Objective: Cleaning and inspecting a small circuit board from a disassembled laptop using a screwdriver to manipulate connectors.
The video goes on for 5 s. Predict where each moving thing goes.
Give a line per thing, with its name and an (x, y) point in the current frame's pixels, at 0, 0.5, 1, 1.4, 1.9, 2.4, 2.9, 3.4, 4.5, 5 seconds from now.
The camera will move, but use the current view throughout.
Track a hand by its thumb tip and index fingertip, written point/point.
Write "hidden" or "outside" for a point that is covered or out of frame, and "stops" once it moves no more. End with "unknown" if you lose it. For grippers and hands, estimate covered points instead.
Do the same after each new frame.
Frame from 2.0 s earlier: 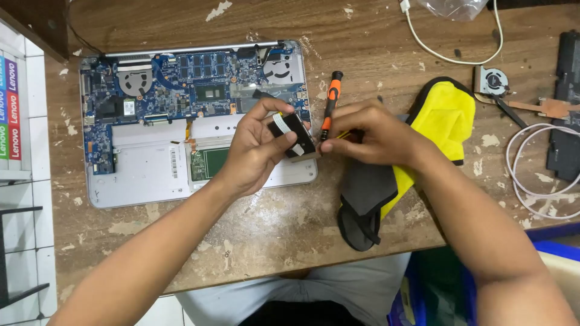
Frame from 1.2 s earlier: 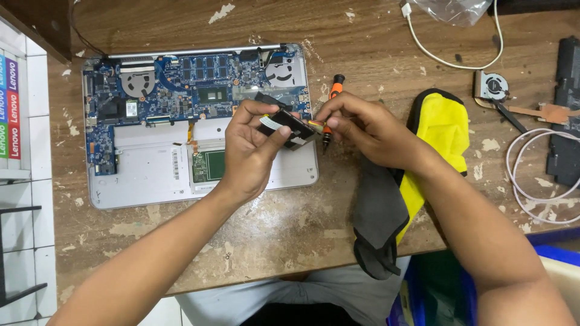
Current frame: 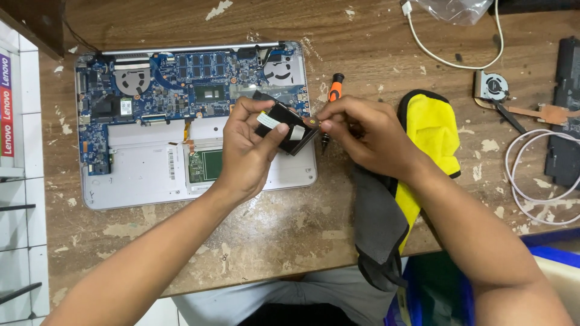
small black board with green label: (286, 128) (288, 131) (296, 136) (297, 140) (308, 144) (310, 142) (309, 142) (305, 141) (313, 160) (294, 136)
thin yellow-handled tool: (315, 122) (314, 123) (331, 115) (336, 119) (343, 122) (354, 120) (354, 122) (336, 113) (356, 122) (355, 123)
left hand: (282, 124)/(269, 107) (284, 127)/(272, 109) (293, 136)/(283, 119) (308, 144)/(298, 139) (321, 160)/(314, 160) (279, 132)/(289, 101) (297, 140)/(298, 110) (297, 133)/(312, 120) (319, 163)/(328, 148) (303, 133)/(309, 121)
right hand: (323, 118)/(318, 115) (322, 125)/(319, 121) (329, 119)/(332, 106) (321, 122)/(322, 106) (321, 126)/(320, 111) (322, 122)/(322, 106) (325, 126)/(325, 106) (335, 117)/(327, 112) (319, 121)/(325, 120) (322, 128)/(328, 123)

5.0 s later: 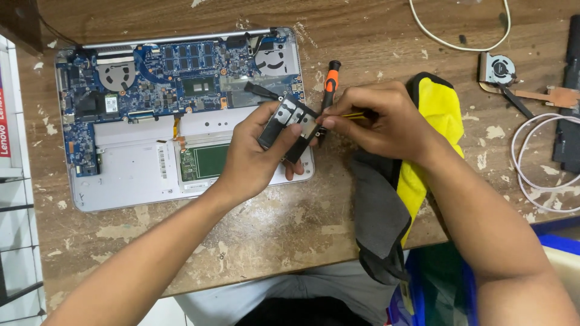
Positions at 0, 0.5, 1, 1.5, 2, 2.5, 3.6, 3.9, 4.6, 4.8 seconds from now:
small black board with green label: (289, 130) (304, 145) (297, 139) (290, 130) (307, 150) (303, 150) (306, 150) (307, 147) stops
thin yellow-handled tool: (353, 115) (352, 119) (358, 106) (351, 116) (351, 115) (351, 118) (346, 126) (345, 130) (357, 117) (355, 124)
left hand: (298, 127)/(305, 113) (313, 148)/(321, 133) (308, 138)/(317, 122) (302, 128)/(310, 120) (315, 152)/(323, 145) (311, 150)/(305, 143) (310, 152)/(314, 143) (315, 149)/(317, 140) (312, 150)/(315, 140) (309, 148)/(313, 140)
right hand: (319, 121)/(325, 116) (314, 124)/(318, 126) (328, 104)/(332, 100) (316, 116)/(319, 117) (315, 115)/(319, 113) (313, 117)/(312, 114) (311, 128)/(316, 132) (314, 135)/(322, 137) (325, 117)/(333, 126) (322, 125)/(333, 133)

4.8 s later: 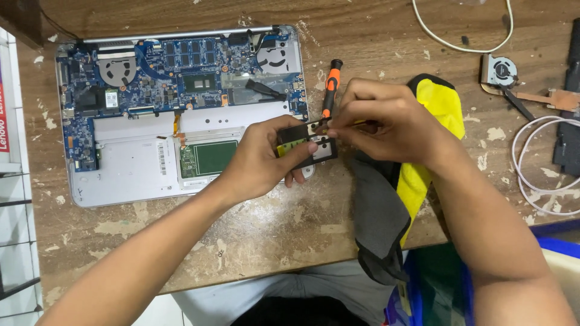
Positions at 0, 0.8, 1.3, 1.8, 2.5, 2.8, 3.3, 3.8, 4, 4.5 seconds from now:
small black board with green label: (307, 144) (306, 140) (303, 138) (304, 135) (299, 133) (301, 135) (298, 130) (296, 124) (295, 125) (299, 128)
thin yellow-handled tool: (357, 123) (360, 120) (352, 126) (359, 121) (356, 124) (353, 131) (360, 130) (369, 128) stops
left hand: (311, 147)/(314, 139) (315, 144)/(311, 140) (315, 143)/(309, 138) (316, 145)/(310, 135) (304, 131)/(306, 132) (302, 128)/(308, 135) (292, 124)/(307, 127) (284, 118)/(301, 121) (287, 119)/(304, 122) (290, 122)/(307, 123)
right hand: (324, 124)/(335, 132) (326, 129)/(339, 126) (320, 132)/(327, 130) (324, 129)/(335, 126) (325, 135)/(334, 133) (315, 142)/(323, 140) (320, 144)/(329, 147) (336, 134)/(344, 136) (327, 139)/(334, 142) (331, 139)/(338, 141)

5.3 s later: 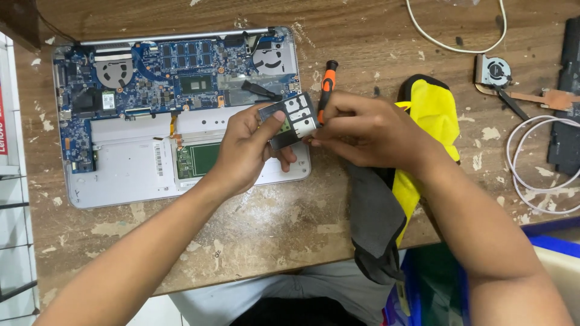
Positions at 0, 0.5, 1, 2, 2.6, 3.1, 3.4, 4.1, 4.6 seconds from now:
small black board with green label: (288, 121) (297, 132) (304, 142) (307, 142) (299, 119) (301, 111) stops
thin yellow-handled tool: (355, 123) (353, 119) (364, 110) (354, 115) (360, 126) (357, 109) (360, 111) (360, 118) (359, 132)
left hand: (281, 113)/(298, 120) (289, 126)/(305, 126) (303, 142)/(309, 132) (290, 125)/(314, 126) (280, 112)/(301, 121) (282, 117)/(286, 116) (289, 124)/(269, 70) (289, 126)/(283, 79) (292, 128)/(285, 81)
right hand: (315, 136)/(324, 140) (316, 117)/(321, 122) (336, 120)/(343, 115) (318, 121)/(315, 114) (321, 141)/(324, 141) (327, 112)/(323, 107) (320, 120)/(317, 113) (325, 137)/(321, 136) (332, 143)/(327, 140)

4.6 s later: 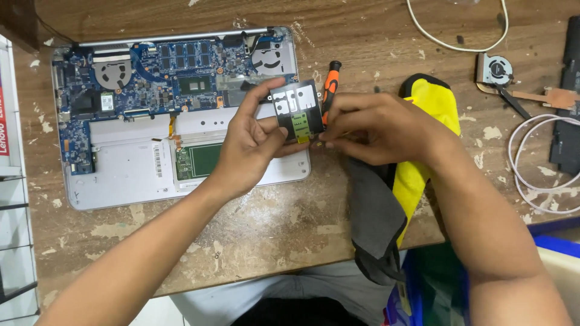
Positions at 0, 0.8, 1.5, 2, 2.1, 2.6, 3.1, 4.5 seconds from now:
small black board with green label: (297, 110) (298, 118) stops
thin yellow-handled tool: (359, 132) (364, 121) (364, 118) (359, 121) (362, 126) (360, 117) (362, 126) (357, 122)
left hand: (291, 129)/(284, 82) (290, 136)/(292, 89) stops
right hand: (332, 143)/(326, 141) (334, 133)/(337, 130) (321, 130)/(327, 128) (318, 136)/(317, 134) (321, 145)/(320, 145) (319, 128)/(318, 126) (326, 147)/(324, 146) (318, 139)/(322, 139)

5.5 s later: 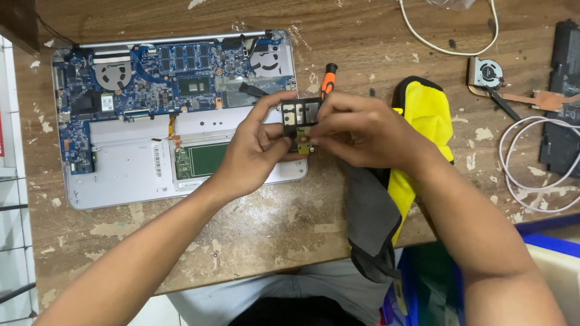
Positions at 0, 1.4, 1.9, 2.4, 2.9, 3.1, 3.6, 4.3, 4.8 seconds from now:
left hand: (287, 142)/(297, 91) (297, 157)/(297, 96) (297, 157)/(295, 96) (280, 141)/(296, 93) (279, 130)/(292, 95) (283, 124)/(296, 89) stops
right hand: (311, 137)/(314, 138) (314, 131)/(316, 134) (312, 128)/(314, 129) (311, 148)/(317, 151) (305, 135)/(312, 142) (306, 145)/(310, 148) (310, 139)/(314, 140) (310, 149)/(318, 153) (311, 147)/(318, 153)

